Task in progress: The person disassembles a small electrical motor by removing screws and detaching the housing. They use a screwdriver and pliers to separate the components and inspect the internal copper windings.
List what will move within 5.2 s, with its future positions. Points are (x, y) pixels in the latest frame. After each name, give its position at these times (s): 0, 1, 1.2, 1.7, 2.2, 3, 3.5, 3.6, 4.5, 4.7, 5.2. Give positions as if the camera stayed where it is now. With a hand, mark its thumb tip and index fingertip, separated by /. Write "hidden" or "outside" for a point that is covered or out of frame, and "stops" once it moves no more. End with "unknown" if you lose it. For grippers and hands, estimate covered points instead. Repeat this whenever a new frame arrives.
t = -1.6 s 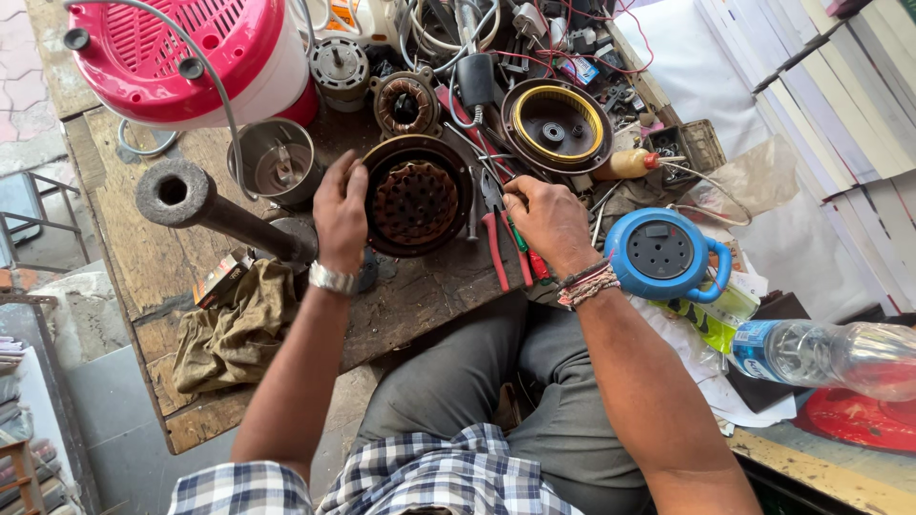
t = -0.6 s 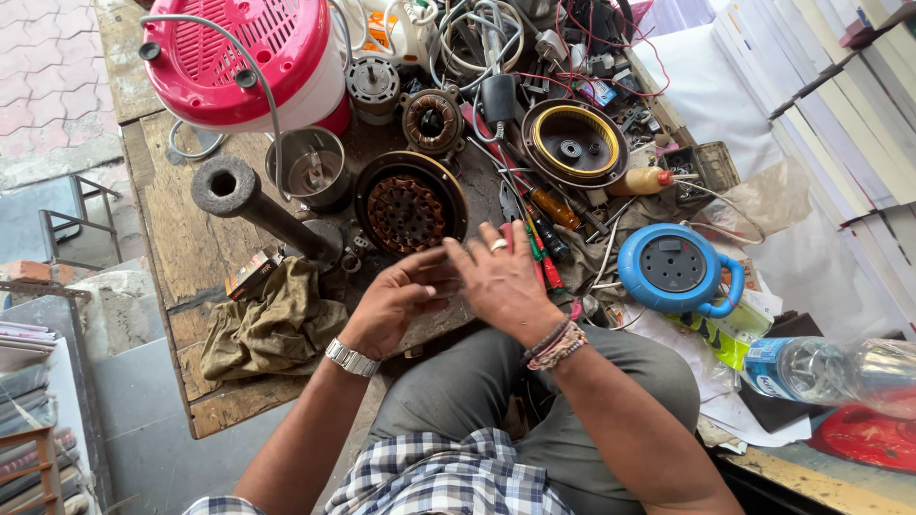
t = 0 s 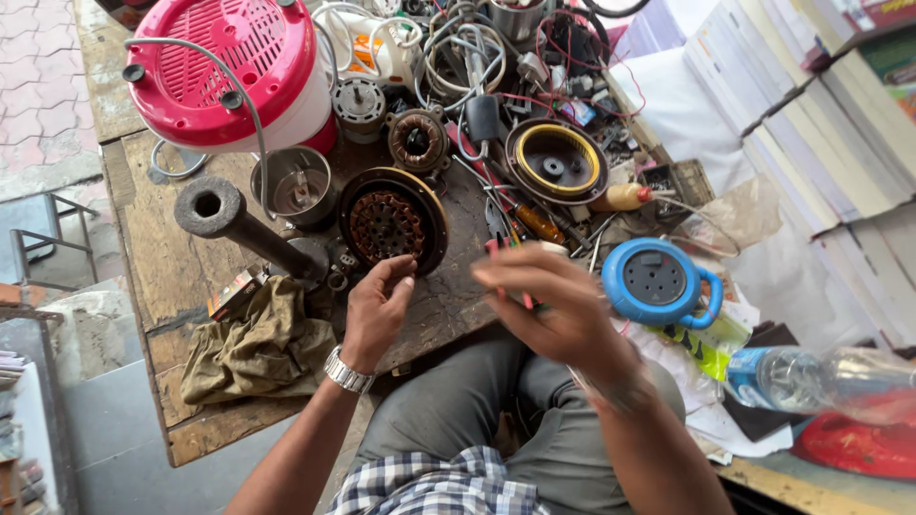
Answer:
motor housing with copper windings and shaft: (391, 223) (391, 223) (391, 223) (400, 220) (393, 220) (366, 246) (368, 248) (368, 249) (439, 233) (444, 212) (438, 204)
silver metal punch: (473, 221) (473, 221) (473, 221) (473, 221) (473, 221) (433, 200) (465, 213) (469, 204) (462, 203) stops
left hand: (412, 281)/(412, 259) (425, 275)/(425, 253) (420, 270)/(418, 249) (448, 194)/(418, 173) (417, 185)/(388, 169) (366, 224)/(345, 205) (380, 237)/(358, 220) (382, 242)/(360, 222) (441, 241)/(431, 175) (450, 214)/(429, 145) (422, 177)/(418, 141)
right hand: (489, 298)/(479, 274) (539, 380)/(541, 359) (535, 359)/(539, 341) (516, 223)/(524, 219) (470, 244)/(463, 228) (410, 256)/(413, 240) (469, 245)/(468, 245) (478, 238)/(479, 238) (464, 234)/(460, 225) (476, 214)/(469, 207) (469, 214)/(480, 218)

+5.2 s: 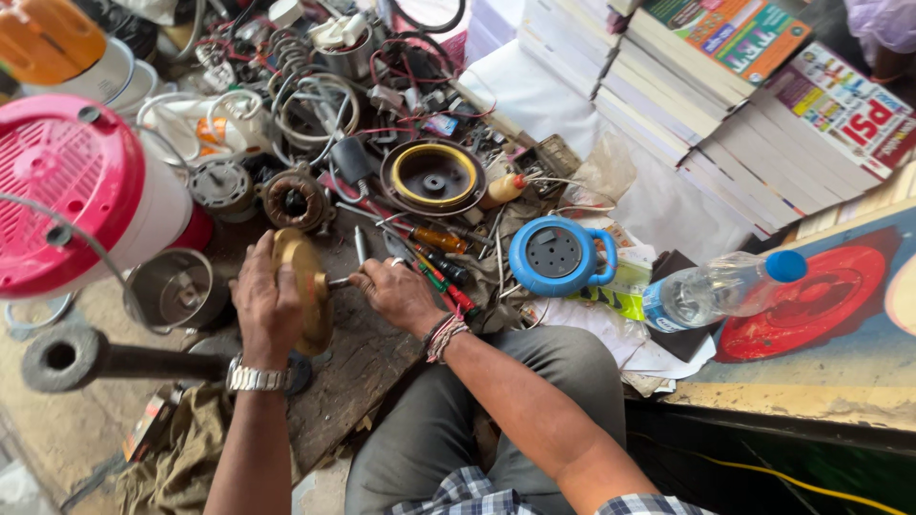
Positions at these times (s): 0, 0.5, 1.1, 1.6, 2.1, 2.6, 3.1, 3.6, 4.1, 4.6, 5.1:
motor housing with copper windings and shaft: (302, 289) (296, 292) (292, 297) (292, 302) (292, 301) (293, 301) (291, 302) (294, 301) (293, 300) (288, 302) (284, 301)
thin metal pin: hidden hidden hidden hidden hidden hidden hidden hidden hidden (355, 280) (369, 236)
left hand: (288, 262)/(272, 229) (282, 264)/(268, 231) (273, 263)/(260, 232) (273, 267)/(258, 237) (275, 269)/(260, 238) (274, 269)/(259, 238) (273, 270)/(259, 236) (279, 269)/(262, 237) (272, 271)/(256, 240) (270, 274)/(254, 241) (259, 277)/(245, 245)
right hand: (352, 277)/(368, 276) (346, 287)/(374, 333) (445, 262)/(459, 266) (442, 269)/(455, 272) (439, 269)/(454, 274) (438, 269)/(453, 273) (434, 271)/(449, 274) (411, 283)/(428, 276) (378, 290)/(385, 281) (343, 291)/(344, 296) (382, 237)/(377, 244)

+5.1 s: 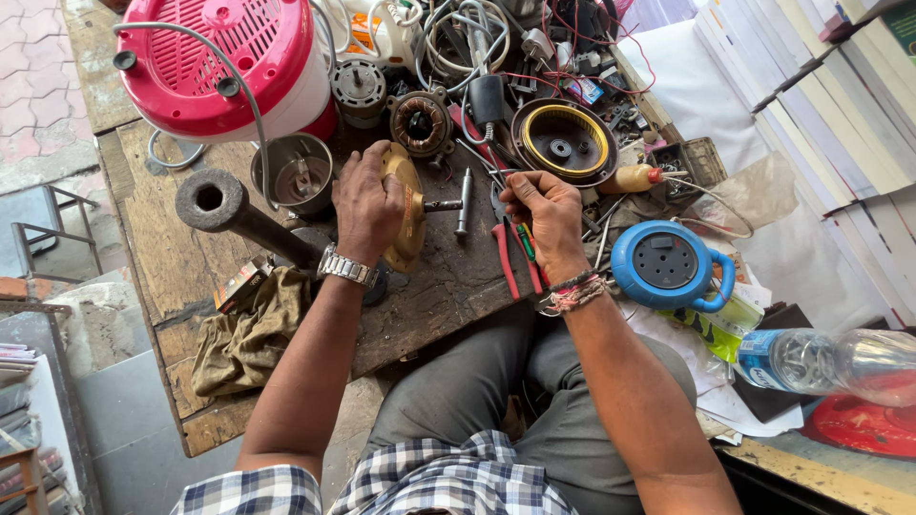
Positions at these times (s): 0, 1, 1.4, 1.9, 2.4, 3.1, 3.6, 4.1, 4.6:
thin metal pin: (505, 172) (602, 170) hidden hidden hidden hidden hidden (513, 174) (508, 173)
left hand: (389, 177)/(384, 143) (417, 186)/(416, 150) (414, 185)/(412, 150) (410, 181)/(409, 145) (405, 181)/(403, 146) (405, 181)/(403, 146) (411, 180)/(409, 143) stops
right hand: (518, 177)/(509, 182) (586, 172)/(610, 117) (566, 193)/(535, 155) (512, 221)/(499, 200) (490, 282)/(478, 271) (451, 226)/(440, 205) (455, 225)/(447, 207) (537, 187)/(536, 179) (531, 181)/(529, 167)

